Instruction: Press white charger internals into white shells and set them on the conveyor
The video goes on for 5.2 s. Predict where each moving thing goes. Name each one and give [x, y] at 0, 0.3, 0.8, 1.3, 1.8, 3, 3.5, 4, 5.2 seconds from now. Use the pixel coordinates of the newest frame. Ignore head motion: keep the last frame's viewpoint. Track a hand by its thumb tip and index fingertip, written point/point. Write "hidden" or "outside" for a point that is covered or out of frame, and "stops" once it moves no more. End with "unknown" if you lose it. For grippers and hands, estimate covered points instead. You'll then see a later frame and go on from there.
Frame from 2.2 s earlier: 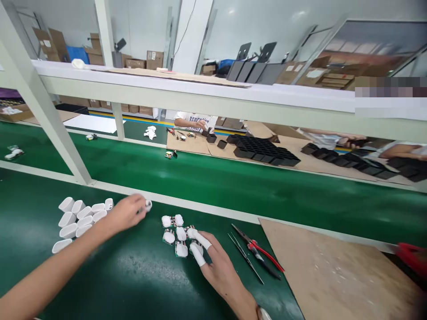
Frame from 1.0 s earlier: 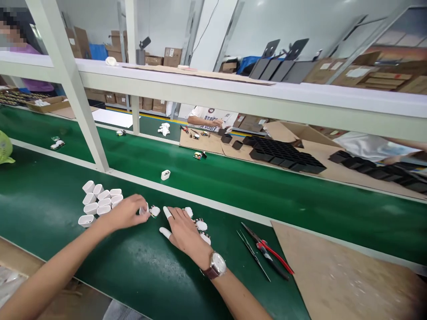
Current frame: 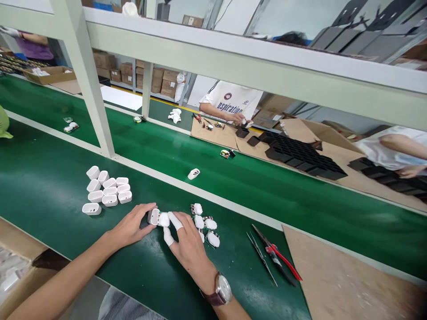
white charger shell: [154, 216] [153, 219] [153, 220] [155, 223] [155, 225] [159, 158] [239, 193] stops
white charger shell: [122, 182] [122, 182] [122, 182] [122, 182] [122, 182] hidden [126, 179] [148, 211] [147, 230]
white-capped charger internals: [163, 220] [162, 220] [160, 221] [156, 223] [156, 225] hidden hidden hidden hidden
white-capped charger internals: [187, 221] [187, 221] [187, 221] [187, 221] [187, 221] [187, 221] [170, 214] [158, 230] [165, 224]
left hand: [152, 225]/[156, 204] [153, 225]/[158, 207] [153, 226]/[159, 211] [154, 229]/[156, 207] [152, 232]/[158, 207] [152, 160]/[152, 158] [129, 180]/[130, 181] [145, 214]/[152, 209] [152, 243]/[157, 212]
right hand: [169, 227]/[166, 213] [170, 230]/[163, 218] [170, 231]/[163, 230] [157, 232]/[153, 219] [161, 231]/[154, 220] [222, 224]/[207, 211] [182, 219]/[172, 212] [156, 243]/[157, 222] [171, 233]/[167, 221]

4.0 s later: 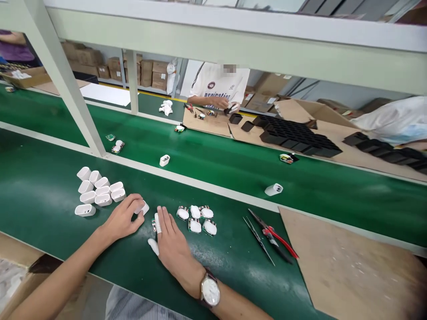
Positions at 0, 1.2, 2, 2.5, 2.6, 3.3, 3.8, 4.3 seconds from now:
white charger shell: [142, 208] [138, 227] [140, 228] [141, 228] [141, 227] [134, 223] [129, 216] [127, 214]
white-capped charger internals: [118, 147] [118, 147] [118, 147] [118, 147] [118, 147] [118, 147] [156, 174] [155, 201]
green circuit board charger internals: [110, 137] [110, 137] [110, 137] [110, 137] [110, 137] [110, 137] [110, 137] [174, 158]
left hand: [140, 211]/[146, 205] [149, 239]/[151, 208] [153, 228]/[150, 218] [153, 228]/[151, 220] [153, 230]/[152, 221] [142, 226]/[147, 227] [141, 227]/[148, 223] [145, 235]/[143, 216]
right hand: [154, 238]/[153, 218] [165, 227]/[159, 216] [156, 235]/[147, 223] [153, 236]/[146, 228] [150, 238]/[146, 227] [178, 178]/[182, 165] [167, 181]/[162, 177] [175, 159]/[175, 154]

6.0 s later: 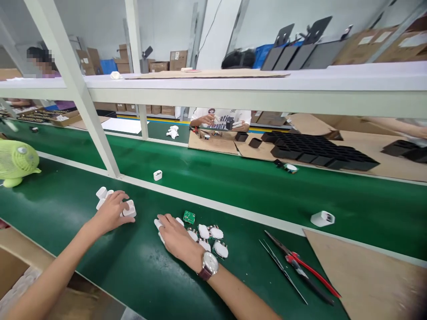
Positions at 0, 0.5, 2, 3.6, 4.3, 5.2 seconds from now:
white charger shell: [129, 209] [143, 225] [137, 232] [136, 237] [152, 209] [161, 189]
white charger shell: [128, 205] [128, 205] [128, 205] [128, 205] [128, 205] [137, 206]
white-capped charger internals: [159, 224] [161, 251] [155, 239] [154, 241] hidden hidden
white-capped charger internals: [179, 222] [179, 222] [179, 222] [179, 222] [179, 222] [165, 246]
left hand: [132, 215]/[127, 211] [151, 230]/[148, 233] [151, 246]/[155, 226] [149, 250]/[156, 226] [157, 214]/[156, 218] [137, 210]/[138, 210]
right hand: [166, 233]/[158, 230] [160, 266]/[156, 243] [162, 246]/[153, 227] [155, 247]/[148, 240] [192, 234]/[184, 226] [170, 257]/[166, 234]

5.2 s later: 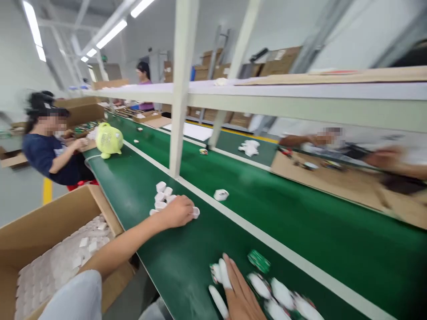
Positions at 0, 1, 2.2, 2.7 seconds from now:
white charger shell: [194, 212] [209, 250] [211, 252] [215, 257]
white-capped charger internals: [217, 272] [223, 258] [219, 256] [216, 255]
left hand: [193, 216]/[193, 217] [208, 259]/[222, 245] [210, 262]/[222, 243] [210, 267]/[220, 243]
right hand: [221, 289]/[224, 260] [228, 272]/[229, 249] [229, 276]/[220, 246] [217, 270]/[214, 254]

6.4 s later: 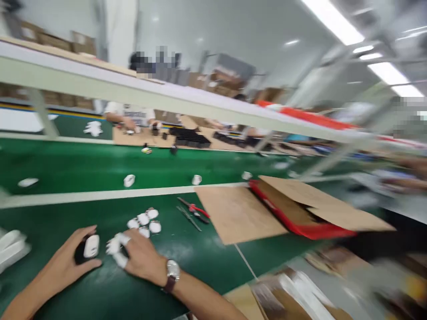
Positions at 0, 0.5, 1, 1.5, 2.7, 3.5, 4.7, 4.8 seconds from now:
white charger shell: hidden [84, 254] [78, 255] [70, 259] [72, 258] [98, 228] [79, 193] [79, 193]
white charger shell: outside outside outside outside outside outside [30, 259] [51, 254]
white-capped charger internals: [113, 245] [102, 251] [101, 250] [96, 252] [98, 255] hidden hidden hidden
white-capped charger internals: hidden hidden hidden hidden [135, 239] [138, 236] [104, 250] [104, 250]
right hand: [113, 256]/[114, 249] [112, 254]/[103, 239] [113, 254]/[102, 239] [110, 253]/[94, 243] [100, 262]/[94, 253] [146, 241]/[138, 236] [113, 256]/[97, 255] [117, 256]/[99, 250]

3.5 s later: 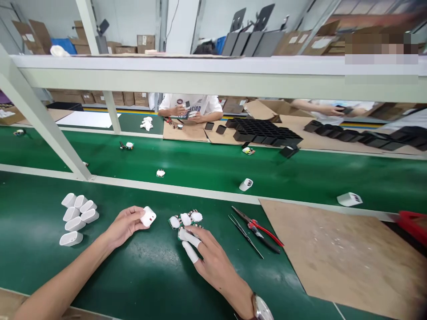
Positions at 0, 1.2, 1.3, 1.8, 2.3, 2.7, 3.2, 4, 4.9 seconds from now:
white charger shell: [148, 217] [136, 184] stops
white charger shell: [89, 216] [106, 221] [117, 222] [132, 228] [140, 237] [142, 239] [143, 238] [143, 237] [139, 177]
white-capped charger internals: [183, 234] [150, 233] [150, 232] [150, 239] [146, 239] [144, 238] [143, 237] [144, 236] hidden
left hand: [145, 209]/[145, 211] [111, 219]/[108, 225] [123, 220]/[120, 226] [137, 240]/[138, 216] [145, 245]/[145, 223] [145, 245]/[148, 224] [145, 246]/[145, 221] [146, 246]/[144, 218] [139, 180]/[136, 183]
right hand: [191, 242]/[183, 235] [158, 242]/[145, 235] [160, 243]/[146, 232] [153, 244]/[146, 232] [152, 246]/[145, 228] [151, 244]/[140, 226] [145, 249]/[140, 239] [144, 243]/[143, 233] [169, 261]/[179, 264]

